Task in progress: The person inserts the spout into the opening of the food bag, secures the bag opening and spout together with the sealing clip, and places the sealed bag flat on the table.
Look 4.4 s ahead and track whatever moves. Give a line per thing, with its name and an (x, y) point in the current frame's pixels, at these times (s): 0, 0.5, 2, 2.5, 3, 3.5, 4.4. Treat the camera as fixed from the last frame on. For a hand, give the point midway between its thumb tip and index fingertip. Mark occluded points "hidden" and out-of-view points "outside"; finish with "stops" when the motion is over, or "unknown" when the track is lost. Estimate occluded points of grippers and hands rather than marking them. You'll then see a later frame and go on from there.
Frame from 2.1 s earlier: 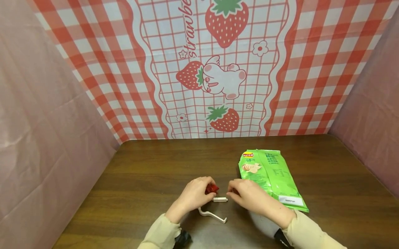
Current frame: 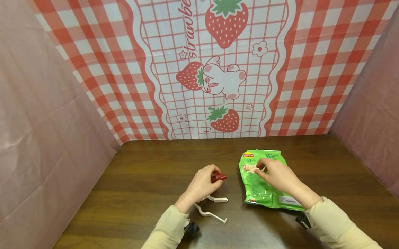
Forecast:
red spout: (218, 176) (220, 175) (224, 174) (225, 173) (225, 172) (224, 172) (223, 168)
left hand: (224, 176) (226, 175) (229, 174) (231, 173) (231, 172) (230, 171) (229, 168)
right hand: (258, 170) (264, 164) (279, 162) (284, 163) (285, 164) stops

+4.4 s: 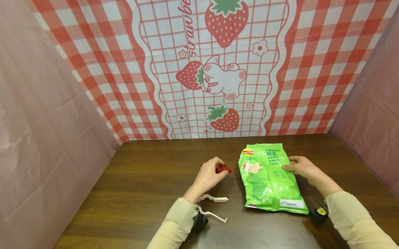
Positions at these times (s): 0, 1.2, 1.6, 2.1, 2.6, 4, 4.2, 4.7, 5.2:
red spout: (223, 168) (225, 162) (227, 159) (226, 157) (228, 157) (230, 157) stops
left hand: (229, 168) (229, 160) (231, 157) (231, 155) (235, 154) (238, 155) stops

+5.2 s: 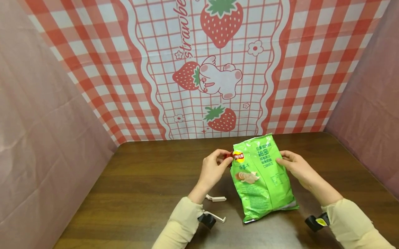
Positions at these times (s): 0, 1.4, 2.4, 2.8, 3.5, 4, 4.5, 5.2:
right hand: (278, 155) (278, 156) (279, 154) (277, 143) (268, 137) (254, 139) (246, 144) (241, 149)

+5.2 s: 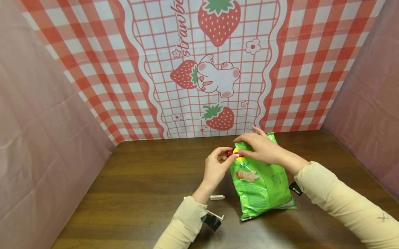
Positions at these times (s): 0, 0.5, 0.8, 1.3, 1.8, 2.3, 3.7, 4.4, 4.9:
left hand: (238, 152) (239, 152) (239, 152) (239, 153) (238, 153) (236, 154) (221, 164) (217, 175) (214, 183)

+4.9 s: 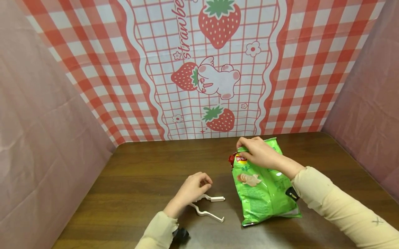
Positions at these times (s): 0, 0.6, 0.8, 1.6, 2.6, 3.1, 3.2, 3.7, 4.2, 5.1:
white sealing clip: (203, 206) (203, 206) (204, 208) (203, 207) (208, 200) (209, 201) (210, 201) (209, 197) (210, 195) (211, 186)
left hand: (215, 184) (213, 194) (213, 196) (209, 193) (207, 199) (208, 208) (207, 207) (208, 200) (211, 197) (214, 190)

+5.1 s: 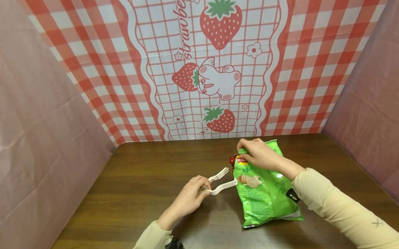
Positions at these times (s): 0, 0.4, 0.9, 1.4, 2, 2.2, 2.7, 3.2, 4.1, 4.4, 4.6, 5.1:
white sealing clip: (213, 187) (218, 186) (224, 183) (228, 179) (231, 176) (231, 176) (234, 173) (234, 171) (234, 168) stops
left hand: (214, 190) (218, 188) (224, 186) (228, 182) (232, 179) (232, 178) (236, 174) (236, 172) (232, 165) stops

